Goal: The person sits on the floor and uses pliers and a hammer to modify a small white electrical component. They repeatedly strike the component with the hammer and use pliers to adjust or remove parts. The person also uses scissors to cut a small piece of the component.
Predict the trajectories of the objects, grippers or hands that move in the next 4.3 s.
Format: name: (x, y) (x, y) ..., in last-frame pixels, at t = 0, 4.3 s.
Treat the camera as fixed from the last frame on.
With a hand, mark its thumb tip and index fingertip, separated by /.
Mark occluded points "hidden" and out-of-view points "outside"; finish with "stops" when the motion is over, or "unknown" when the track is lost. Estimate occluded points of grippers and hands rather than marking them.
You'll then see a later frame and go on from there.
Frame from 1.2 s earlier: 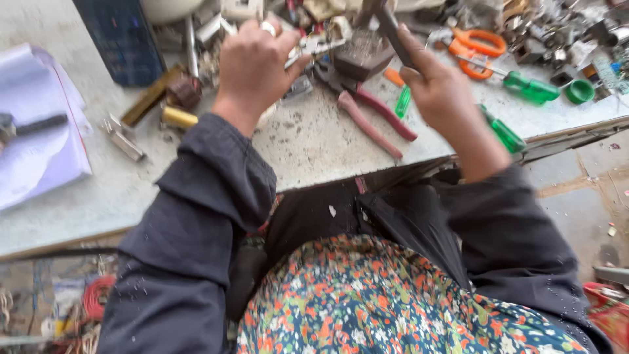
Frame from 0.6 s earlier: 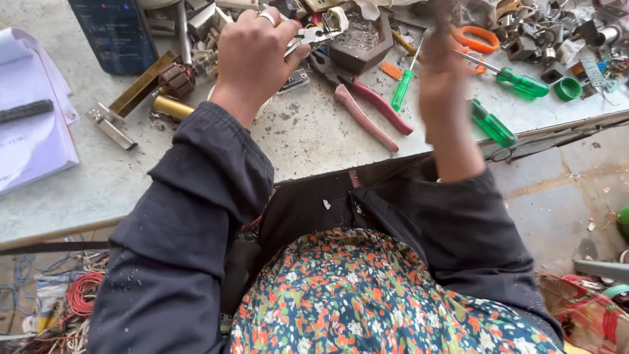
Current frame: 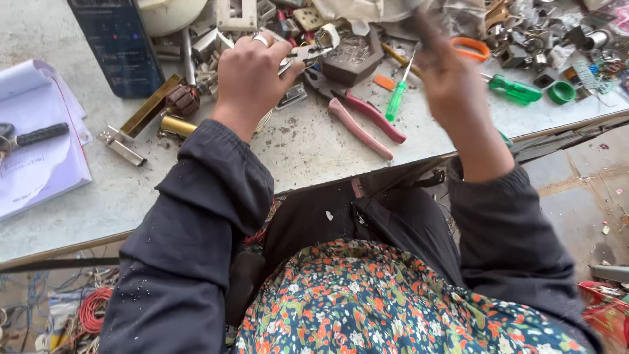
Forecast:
black-handled claw hammer: (425, 25) (451, 69)
metal needle-nose pliers: (305, 53) (316, 79)
left hand: (304, 60)/(284, 47) (305, 91)/(297, 82)
right hand: (414, 55)/(419, 28) (424, 107)/(428, 89)

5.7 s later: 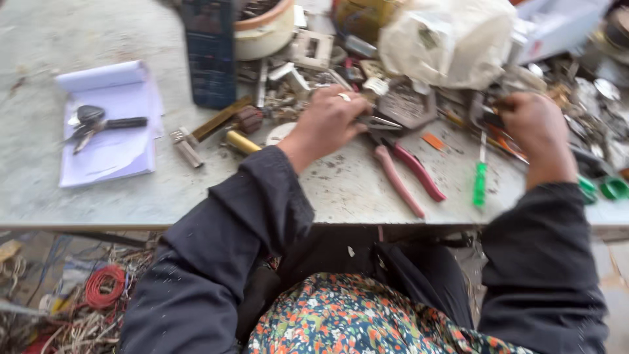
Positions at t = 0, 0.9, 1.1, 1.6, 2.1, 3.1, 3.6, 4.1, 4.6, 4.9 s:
metal needle-nose pliers: (374, 121) (362, 121) (363, 120) (364, 118) (362, 119) (366, 122) (365, 119) (359, 110) (359, 110) (366, 116)
small white electrical component: hidden hidden hidden hidden hidden hidden (471, 119) (412, 149) (407, 151) (413, 151)
left hand: (367, 127)/(366, 112) (357, 133)/(359, 109) (358, 132)/(360, 109) (359, 128)/(360, 106) (354, 129)/(356, 107) (355, 133)/(355, 111) (374, 133)/(374, 107) (399, 158)/(405, 142) (374, 135)/(376, 121) (349, 123)/(344, 98)
right hand: (503, 109)/(494, 97) (476, 118)/(478, 110) (478, 118)/(475, 107) (477, 116)/(479, 105) (479, 114)/(477, 106) (487, 121)/(486, 113) (483, 125)/(485, 111) (416, 158)/(421, 148) (408, 163)/(420, 151) (412, 161)/(425, 152)

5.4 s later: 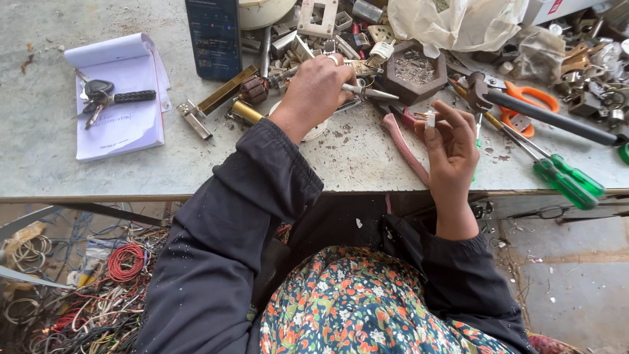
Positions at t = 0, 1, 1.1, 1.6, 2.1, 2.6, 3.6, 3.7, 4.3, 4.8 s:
metal needle-nose pliers: (364, 91) (438, 270) (433, 278) (427, 286) (412, 276) (408, 269) (420, 276) (417, 275) (406, 267) (393, 248)
small white electrical component: (429, 120) (503, 272) (494, 276) (460, 270) (433, 257) (430, 257) (455, 284) (455, 281) (448, 260) (420, 232)
left hand: (354, 94)/(347, 83) (429, 281)/(442, 263) (428, 293)/(440, 274) (417, 304)/(429, 279) (411, 294)/(424, 281) (410, 287)/(410, 288) (408, 287)/(410, 266) (413, 288)/(409, 265) (408, 278)/(396, 273) (396, 268)/(383, 277)
right hand: (429, 128)/(439, 104) (494, 279)/(512, 258) (484, 284)/(501, 264) (460, 277)/(464, 259) (440, 265)/(432, 261) (432, 264)/(432, 250) (429, 287)/(434, 267) (429, 282)/(432, 263) (425, 277)/(441, 233) (554, 151)/(557, 135)

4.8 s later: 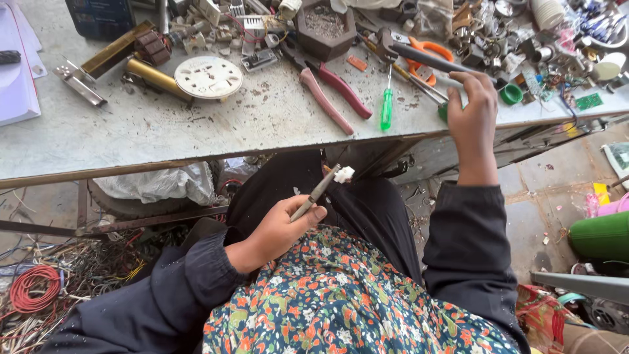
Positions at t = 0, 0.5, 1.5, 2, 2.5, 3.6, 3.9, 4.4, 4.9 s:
metal needle-nose pliers: (318, 191) (311, 190) (307, 188) (300, 177) (292, 183) (284, 174) (300, 181) (321, 211) (325, 222)
small white electrical component: (344, 175) (337, 173) (333, 171) (321, 155) (307, 154) (299, 141) (323, 154) (355, 197) (359, 218)
orange-handled scissors: (421, 55) (419, 54) outside (476, 175) (324, 216) (361, 217) (344, 228) (345, 232) (347, 240)
left hand: (324, 212)/(313, 225) (316, 211)/(307, 221) (311, 208)/(304, 219) (312, 198)/(315, 204) (320, 205)/(323, 191) (308, 198)/(315, 197) (314, 203)/(311, 211) (332, 229)/(331, 231) (335, 239)/(328, 240)
right hand: (452, 93)/(453, 77) (442, 50)/(443, 40) (580, 8)/(575, 6) (494, 168)/(471, 151) (327, 219)/(317, 210) (350, 250)/(337, 232) (356, 261)/(331, 227) (350, 279)/(332, 211) (364, 291)/(337, 225)

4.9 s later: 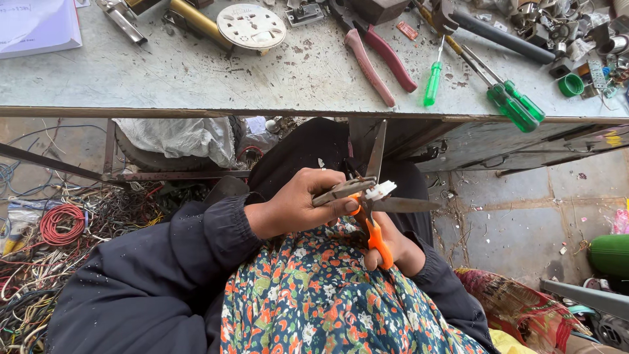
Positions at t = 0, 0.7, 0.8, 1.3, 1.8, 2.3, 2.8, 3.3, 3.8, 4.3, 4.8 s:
metal needle-nose pliers: (346, 190) (342, 207) (343, 208) (344, 201) (351, 201) (346, 192) (340, 192) (343, 191) (327, 171) (317, 147) (303, 131)
small white electrical component: (381, 190) (379, 224) (380, 227) (385, 217) (389, 214) (383, 199) (372, 196) (374, 196) (353, 160) (350, 134) (347, 127)
orange-handled scissors: (366, 211) (372, 214) (371, 214) (371, 211) (377, 207) (373, 211) (366, 211) (374, 210) (369, 199) (369, 198) (362, 185)
left hand: (354, 207)/(346, 209) (340, 212)/(336, 197) (339, 212)/(336, 197) (332, 204)/(332, 190) (344, 211)/(338, 197) (339, 203)/(339, 194) (351, 202)/(346, 206) (353, 203)/(341, 202) (348, 183)/(328, 189) (328, 156)/(306, 161) (292, 131)/(281, 128)
right hand: (373, 268)/(353, 201) (372, 271)/(345, 199) (372, 272)/(345, 200) (371, 271)/(350, 197) (377, 268)/(352, 198) (374, 269)/(357, 200) (376, 270)/(349, 207) (377, 267)/(346, 205) (350, 241)/(353, 215) (365, 246)/(357, 226) (353, 238)/(346, 206)

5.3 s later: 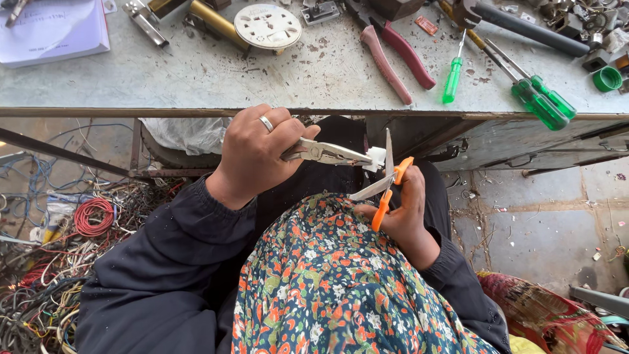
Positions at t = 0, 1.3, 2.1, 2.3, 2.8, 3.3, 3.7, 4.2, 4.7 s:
black-handled claw hammer: (519, 28) (519, 28) (519, 28) (517, 25) outside outside outside outside outside
metal needle-nose pliers: (324, 152) (304, 102) outside outside outside outside outside outside outside
small white electrical component: (374, 159) (345, 85) outside outside outside outside outside outside outside
orange-handled scissors: (391, 179) (464, 152) (571, 75) (546, 73) stops
left hand: (317, 131)/(293, 138) (315, 124)/(288, 112) outside outside outside outside outside outside outside
right hand: (354, 211)/(392, 173) (435, 178)/(445, 149) (582, 107)/(580, 88) (565, 87)/(568, 70) (526, 26)/(530, 12) (479, 22)/(487, 12) (443, 38)/outside (515, 9)/outside (454, 38)/outside

